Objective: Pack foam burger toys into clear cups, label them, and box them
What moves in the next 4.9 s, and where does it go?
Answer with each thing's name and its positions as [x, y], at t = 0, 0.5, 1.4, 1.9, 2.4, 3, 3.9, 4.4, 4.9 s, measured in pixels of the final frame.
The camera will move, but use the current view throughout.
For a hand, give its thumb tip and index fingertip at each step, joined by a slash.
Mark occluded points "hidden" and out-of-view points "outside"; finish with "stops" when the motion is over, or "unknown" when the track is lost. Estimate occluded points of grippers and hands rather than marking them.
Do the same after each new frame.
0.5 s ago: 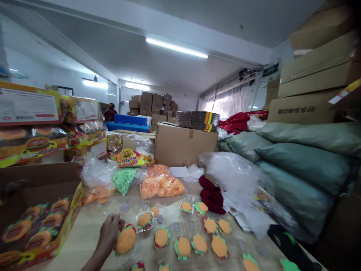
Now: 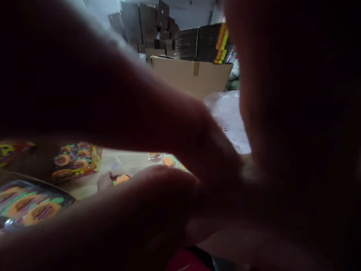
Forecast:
foam burger in clear labeled cup: hidden hidden outside [149, 260] [152, 244] [152, 252] [151, 252] [150, 254] [147, 258]

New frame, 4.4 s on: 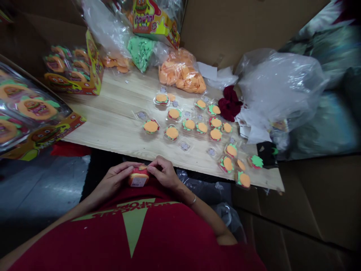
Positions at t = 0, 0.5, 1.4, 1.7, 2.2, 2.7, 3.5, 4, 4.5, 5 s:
foam burger in clear labeled cup: [138, 176] [135, 178] [142, 182] [136, 176] [143, 178] [145, 183] [146, 183] [145, 185] stops
left hand: [137, 168]/[141, 166] [141, 168]/[139, 169] [141, 172]/[142, 173] [143, 165]/[143, 167] [136, 173]/[140, 170] [140, 176]/[142, 176] [145, 172]/[143, 176] [147, 171]/[137, 176] [147, 170]/[140, 176] [144, 173]/[137, 178]
right hand: [148, 168]/[149, 170] [143, 166]/[143, 167] [146, 171]/[146, 173] [146, 166]/[147, 169] [154, 169]/[152, 170] [153, 173]/[155, 176] [149, 174]/[153, 176] [149, 172]/[150, 174] stops

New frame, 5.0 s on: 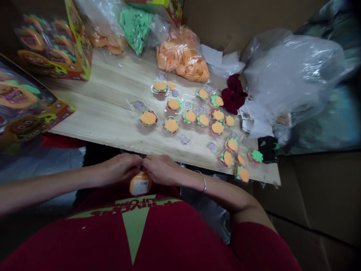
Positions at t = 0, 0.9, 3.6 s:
foam burger in clear labeled cup: [140, 183] [148, 174] [182, 178]
left hand: [141, 170]/[133, 175] [135, 172]/[140, 167] [185, 164]/[176, 169]
right hand: [147, 170]/[147, 171] [149, 160]/[150, 162] [254, 148]/[249, 150]

